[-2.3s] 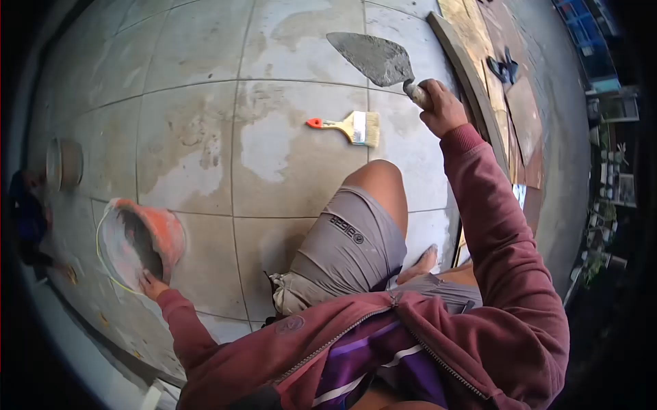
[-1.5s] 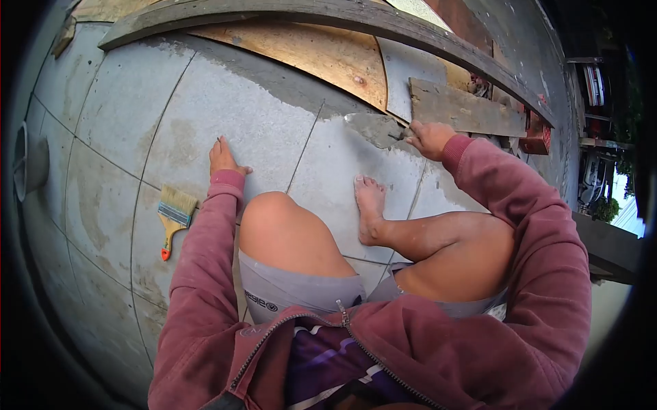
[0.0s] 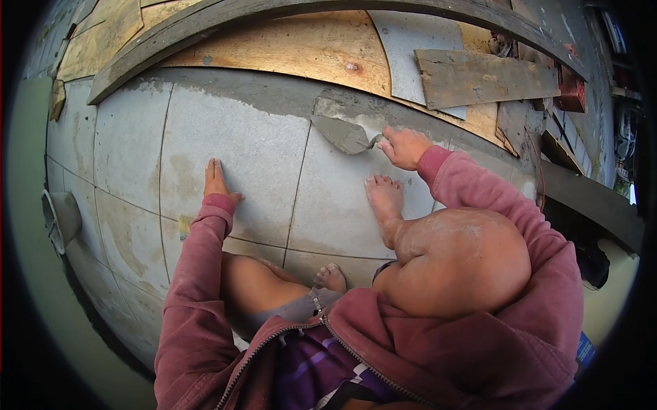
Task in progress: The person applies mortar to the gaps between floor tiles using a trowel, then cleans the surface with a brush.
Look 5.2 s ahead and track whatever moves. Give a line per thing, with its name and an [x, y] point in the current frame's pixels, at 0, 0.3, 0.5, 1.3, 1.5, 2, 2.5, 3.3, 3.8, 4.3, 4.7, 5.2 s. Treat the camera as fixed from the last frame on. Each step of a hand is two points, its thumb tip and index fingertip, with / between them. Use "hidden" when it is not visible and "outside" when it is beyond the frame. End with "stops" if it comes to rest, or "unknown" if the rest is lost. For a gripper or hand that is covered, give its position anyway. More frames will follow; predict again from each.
pointed metal trowel with wooden handle: [347, 136] [351, 135] [353, 142] [377, 152] [401, 148] [435, 155] [430, 164] [465, 171] [466, 175] [461, 192] [466, 170] [407, 151]
right hand: [386, 141]/[393, 133] [385, 148]/[392, 141] [390, 151]/[397, 146] [409, 168]/[415, 167] [422, 170]/[426, 171] [438, 177]/[441, 179] [450, 183]/[451, 188] [472, 191]/[472, 197] [473, 196]/[471, 202] [478, 212]/[475, 219] [472, 191]/[473, 195] [429, 174]/[435, 174]

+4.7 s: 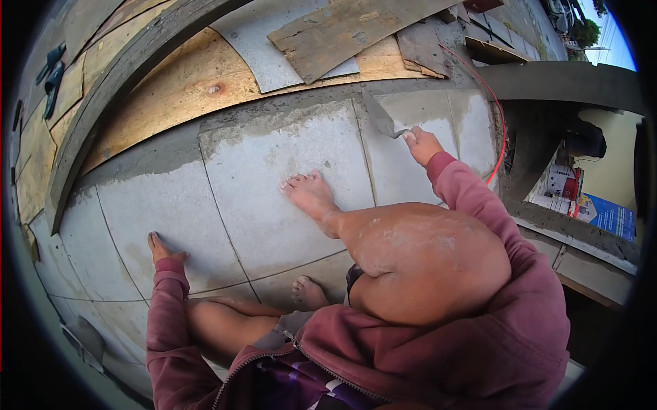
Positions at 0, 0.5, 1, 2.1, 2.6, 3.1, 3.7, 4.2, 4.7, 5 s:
pointed metal trowel with wooden handle: [382, 120] [299, 137] [229, 172] [208, 150] [197, 155] [194, 186] [180, 151] [175, 163] [177, 152] [167, 158]
right hand: [399, 138]/[404, 141] [332, 149]/[341, 144] [254, 148]/[262, 134] [231, 145]/[241, 132] [219, 142]/[230, 130] [209, 164]/[220, 150] [198, 150]/[210, 137] [189, 152]/[202, 139] [193, 145]/[207, 133] [180, 147]/[192, 133]

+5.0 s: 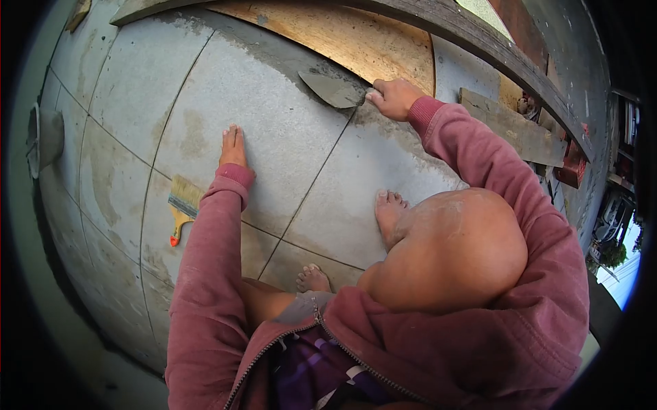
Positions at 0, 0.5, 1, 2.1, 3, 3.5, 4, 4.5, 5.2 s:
pointed metal trowel with wooden handle: [337, 91] [323, 91] [317, 77] [295, 76] [320, 101] [318, 131] [342, 159] [346, 136] [451, 144]
right hand: [366, 100]/[376, 98] [353, 97]/[361, 95] [346, 80]/[357, 79] [321, 71]/[334, 69] [353, 101]/[363, 99] [355, 130]/[362, 126] [385, 181]/[381, 173] [391, 176]/[387, 162] [434, 178]/[440, 174]

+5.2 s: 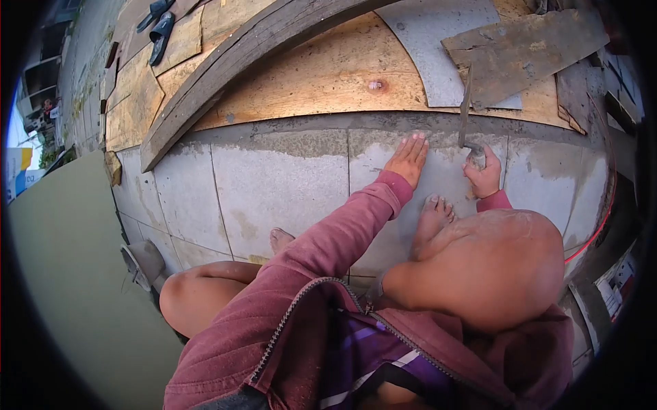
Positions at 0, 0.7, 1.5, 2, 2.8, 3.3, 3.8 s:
pointed metal trowel with wooden handle: [465, 115] [490, 115] [427, 71] [274, 155] [253, 173] [249, 156] [234, 158]
left hand: [402, 156]/[408, 135] [407, 173]/[433, 168] [250, 207]/[266, 195] [208, 178]/[202, 168] [265, 189]/[262, 172] [268, 186]/[269, 170] [257, 182]/[256, 166]
right hand: [462, 166]/[468, 157] [488, 165]/[495, 157] [476, 127]/[489, 109] [301, 179]/[305, 155] [270, 187]/[279, 173] [270, 176]/[282, 165] [255, 176]/[264, 162]

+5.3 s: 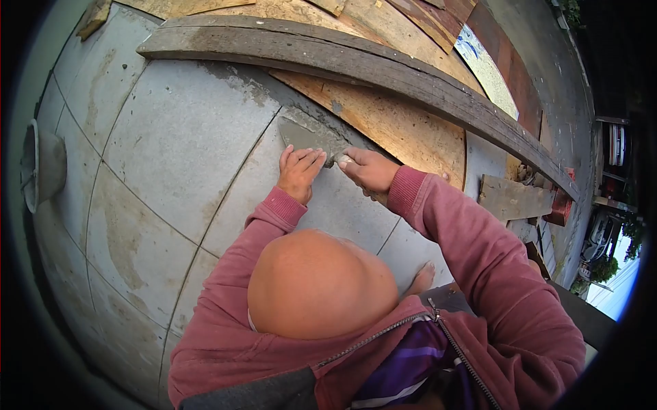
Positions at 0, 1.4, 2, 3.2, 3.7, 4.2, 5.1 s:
pointed metal trowel with wooden handle: [307, 136] [382, 219] [398, 230] [421, 230] [394, 228] stops
small metal nail: hidden hidden hidden hidden hidden [267, 140] [282, 103]
left hand: [309, 166]/[323, 151] [278, 122]/[279, 99] [327, 143]/[330, 121] [346, 164]/[363, 146] [321, 131]/[339, 113] [263, 143]/[265, 140] [280, 104]/[276, 103]
right hand: [340, 161]/[342, 166] [418, 256]/[417, 248] [428, 267]/[428, 252] [436, 263]/[444, 252] [420, 256]/[427, 242] stops

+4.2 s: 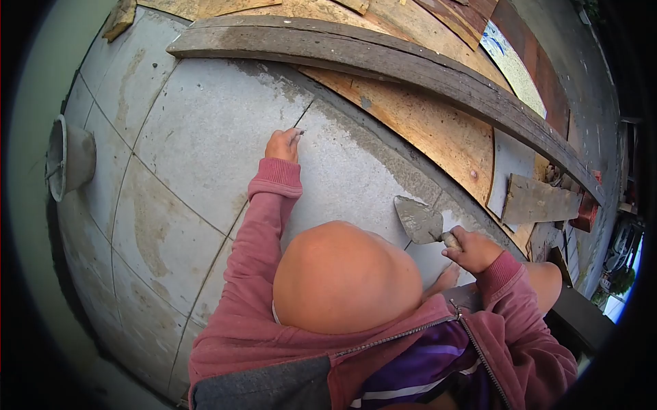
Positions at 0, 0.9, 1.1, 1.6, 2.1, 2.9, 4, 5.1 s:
pointed metal trowel with wooden handle: [421, 221] [420, 223] [421, 222] [420, 222] [329, 146] [341, 144] [320, 164] [320, 164]
small metal nail: [298, 134] [312, 99] [312, 115] [313, 158] [315, 206] hidden [228, 149] [193, 120]
left hand: [293, 137]/[296, 135] [310, 99]/[306, 99] [311, 103]/[306, 100] [307, 101]/[306, 99] [316, 200]/[312, 205] [343, 227]/[341, 226] [230, 155]/[233, 156] [193, 125]/[189, 122]
right hand: [445, 254]/[454, 239] [444, 254]/[454, 241] [444, 256]/[455, 243] [443, 256]/[454, 242] [372, 168]/[372, 150] [368, 165]/[368, 151] [335, 154]/[329, 115] [274, 50]/[257, 9]

